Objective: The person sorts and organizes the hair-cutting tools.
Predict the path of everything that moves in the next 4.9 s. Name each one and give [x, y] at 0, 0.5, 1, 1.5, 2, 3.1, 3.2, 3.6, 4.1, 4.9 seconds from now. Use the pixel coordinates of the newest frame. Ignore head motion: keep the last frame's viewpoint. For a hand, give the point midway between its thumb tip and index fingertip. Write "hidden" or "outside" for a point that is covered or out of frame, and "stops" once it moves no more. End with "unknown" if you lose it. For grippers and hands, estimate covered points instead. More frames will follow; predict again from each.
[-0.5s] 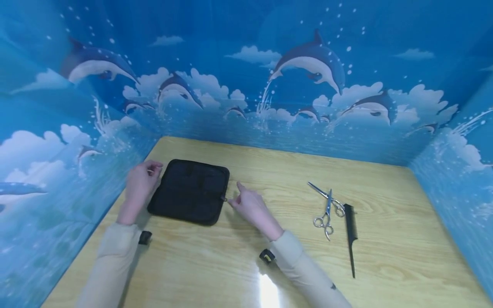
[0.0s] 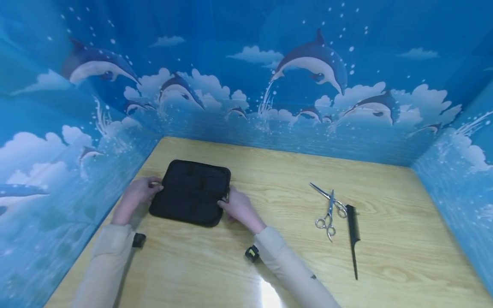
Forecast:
black zippered tool case: [190, 192] [190, 192] [192, 194] [200, 196] [207, 197] [240, 203] [244, 204] [258, 207] [270, 212] [271, 213]
left hand: [161, 184] [161, 185] [163, 186] [169, 187] [176, 191] [208, 197] [212, 198] [224, 202] [235, 208] [236, 208]
right hand: [221, 194] [221, 195] [223, 198] [231, 201] [239, 205] [275, 207] [278, 208] [293, 210] [305, 214] [307, 216]

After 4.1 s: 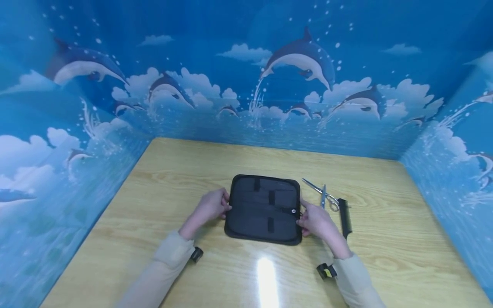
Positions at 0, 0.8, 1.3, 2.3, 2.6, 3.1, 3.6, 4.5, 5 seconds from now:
black tail comb: [346, 228] [346, 228] [346, 228] [345, 230] [347, 230] [351, 223] [339, 210] [264, 192] [262, 195]
left hand: [229, 206] [230, 207] [229, 206] [229, 207] [229, 207] [230, 205] [230, 193] [253, 186] [252, 189]
right hand: [298, 210] [300, 212] [299, 212] [345, 219] [347, 218] [351, 206] [335, 192] [270, 191] [266, 194]

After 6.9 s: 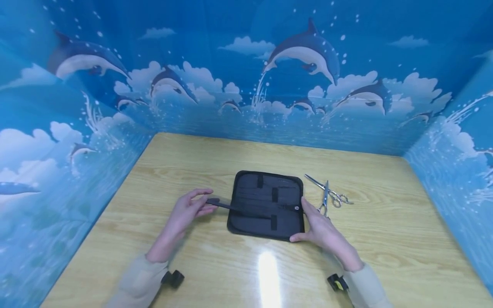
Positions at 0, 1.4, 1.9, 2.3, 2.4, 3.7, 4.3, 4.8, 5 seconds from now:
black tail comb: [240, 210] [252, 218] [254, 219] [255, 219] [257, 219] [263, 218] stops
left hand: [209, 195] [224, 209] [224, 209] [221, 210] [223, 210] [234, 215] [236, 216] [240, 212] [241, 219]

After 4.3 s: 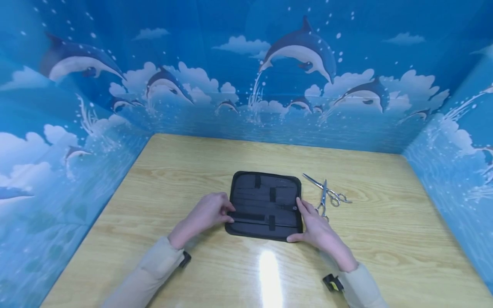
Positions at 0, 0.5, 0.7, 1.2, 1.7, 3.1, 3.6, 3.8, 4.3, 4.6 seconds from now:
silver hair-cutting scissors: [323, 202] [323, 202] [323, 202] [323, 202] [323, 202] [320, 202] [322, 201] [324, 202] [311, 180] [291, 182]
left hand: [233, 216] [237, 213] [238, 220] [240, 218] [240, 218] [240, 219] [239, 219] [239, 219] [254, 192] [262, 187]

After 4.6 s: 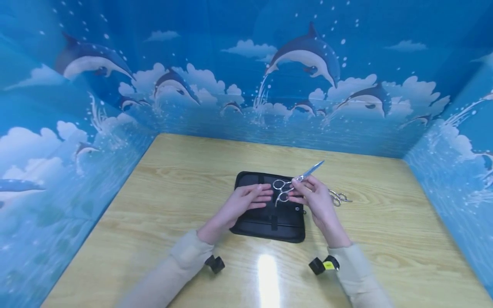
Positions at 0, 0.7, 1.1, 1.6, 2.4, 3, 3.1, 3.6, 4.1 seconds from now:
silver hair-cutting scissors: [295, 182] [281, 194] [281, 194] [280, 192] [237, 169] [227, 181] [228, 180] [236, 182] [248, 181]
left hand: [266, 187] [265, 191] [264, 192] [262, 190] [222, 168] [211, 176] [213, 175] [225, 176] [231, 176]
right hand: [293, 182] [279, 194] [278, 194] [276, 193] [304, 190] stops

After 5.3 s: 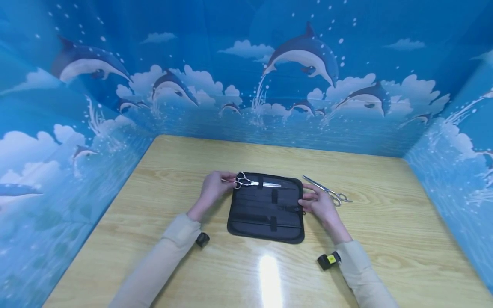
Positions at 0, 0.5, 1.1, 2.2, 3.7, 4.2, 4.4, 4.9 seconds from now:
left hand: [235, 180] [236, 184] [236, 187] [241, 175] [245, 171] [243, 172] stops
right hand: [301, 194] [300, 194] [301, 193] [299, 191] [299, 191] [299, 191] [309, 186] [327, 191]

